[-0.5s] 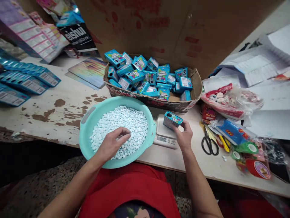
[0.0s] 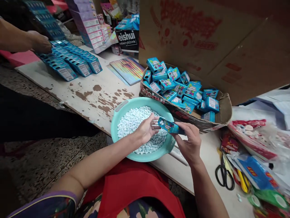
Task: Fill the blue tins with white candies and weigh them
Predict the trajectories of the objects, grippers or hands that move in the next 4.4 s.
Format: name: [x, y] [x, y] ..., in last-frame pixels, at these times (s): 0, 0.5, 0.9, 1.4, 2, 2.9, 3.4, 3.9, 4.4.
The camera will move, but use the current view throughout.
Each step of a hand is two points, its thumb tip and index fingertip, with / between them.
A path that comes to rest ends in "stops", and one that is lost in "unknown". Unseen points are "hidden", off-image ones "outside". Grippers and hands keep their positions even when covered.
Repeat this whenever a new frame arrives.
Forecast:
blue candy tin: [169, 126] [170, 123] [157, 126] [124, 83] [112, 87] stops
blue candy tin: [167, 84] [167, 84] [167, 84] [167, 84] [164, 85] [165, 127] [153, 132] [154, 128] [153, 127]
left hand: [153, 112]/[159, 119] [148, 118]/[149, 121] [150, 129]/[151, 126] [121, 86]/[115, 84] [128, 97]/[125, 98] [148, 131]/[146, 130] [149, 106]/[146, 108] [154, 104]/[150, 107] [156, 106]/[153, 108]
right hand: [173, 130]/[175, 123] [169, 129]/[175, 122] [160, 132]/[164, 124] [193, 121]/[197, 116] [168, 90]/[164, 81] [163, 129]/[168, 124] [149, 134]/[153, 128] [148, 130]/[154, 124] [149, 131]/[153, 124]

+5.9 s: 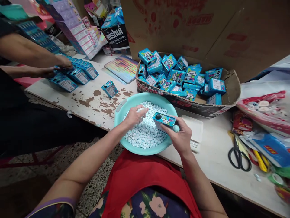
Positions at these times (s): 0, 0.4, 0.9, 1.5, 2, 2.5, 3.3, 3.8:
blue candy tin: [164, 122] [154, 123] [154, 121] [155, 122] [157, 120] [157, 122] [156, 122] [180, 122]
handful of white candies: [141, 111] [143, 111] [143, 112] [147, 113] hidden hidden hidden hidden
left hand: [149, 108]/[146, 113] [145, 96]/[144, 101] [146, 97]/[145, 103] [151, 97]/[150, 105] [152, 96]/[150, 103] [148, 96]/[147, 103] [148, 103]/[148, 109] [147, 128]/[150, 125]
right hand: [162, 125]/[168, 117] [150, 126]/[154, 119] [150, 125]/[154, 118] [152, 124]/[156, 117] [154, 124]/[158, 116] [154, 126]/[159, 117] [155, 127]/[159, 118] [183, 125]/[189, 117]

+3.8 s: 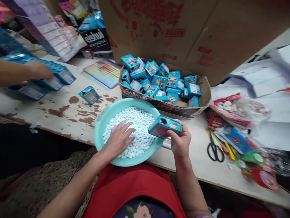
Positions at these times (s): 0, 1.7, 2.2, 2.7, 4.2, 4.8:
blue candy tin: [164, 127] [179, 126] stops
handful of white candies: hidden hidden hidden hidden [123, 129] [132, 123]
right hand: [168, 130]/[173, 122] [182, 153]/[191, 150] [182, 154]/[188, 151] [183, 155]/[187, 152] [183, 155]/[186, 153] [181, 155]/[185, 152]

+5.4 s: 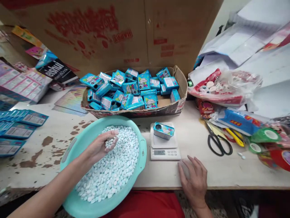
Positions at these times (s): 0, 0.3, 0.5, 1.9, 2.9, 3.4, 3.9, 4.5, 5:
left hand: [115, 136]/[116, 134] [115, 137]/[117, 136] [118, 139]/[119, 139] [159, 127]/[159, 127] [158, 122]/[158, 121] [124, 134]/[124, 129] [142, 133]/[144, 132] [157, 126]/[162, 126] [163, 121]/[163, 124]

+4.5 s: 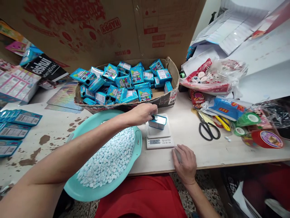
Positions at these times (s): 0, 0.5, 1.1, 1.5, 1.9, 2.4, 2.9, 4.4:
blue candy tin: [158, 122] [158, 122] [158, 122] [158, 122] [158, 122] [158, 122] [158, 122] [65, 139]
left hand: [150, 117]/[154, 117] [155, 112]/[156, 115] [153, 118]/[153, 116] [125, 128]/[123, 130] [110, 151]/[111, 150] [100, 147]/[100, 144] [110, 142]/[110, 141] [62, 141]/[61, 125]
right hand: [175, 151]/[175, 148] [175, 151]/[175, 148] [175, 151]/[175, 148] [175, 151]/[175, 148] [174, 151]/[176, 148] [174, 151]/[176, 147] [175, 151]/[176, 147] [102, 130]/[103, 117]

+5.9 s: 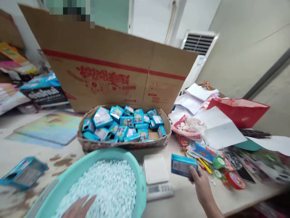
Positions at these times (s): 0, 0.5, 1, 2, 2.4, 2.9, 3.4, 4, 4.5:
blue candy tin: [184, 167] [198, 186] [186, 184] [130, 177] [128, 181] [122, 189] [114, 200] stops
handful of white candies: hidden hidden hidden hidden hidden [80, 210] [94, 196] [96, 197] hidden
right hand: [192, 163]/[189, 164] [196, 187]/[203, 181] [186, 181]/[192, 176] [128, 183]/[133, 168] [124, 185]/[129, 171] [116, 196]/[123, 177] [105, 210]/[114, 188] [106, 209]/[114, 190] [105, 212]/[113, 192]

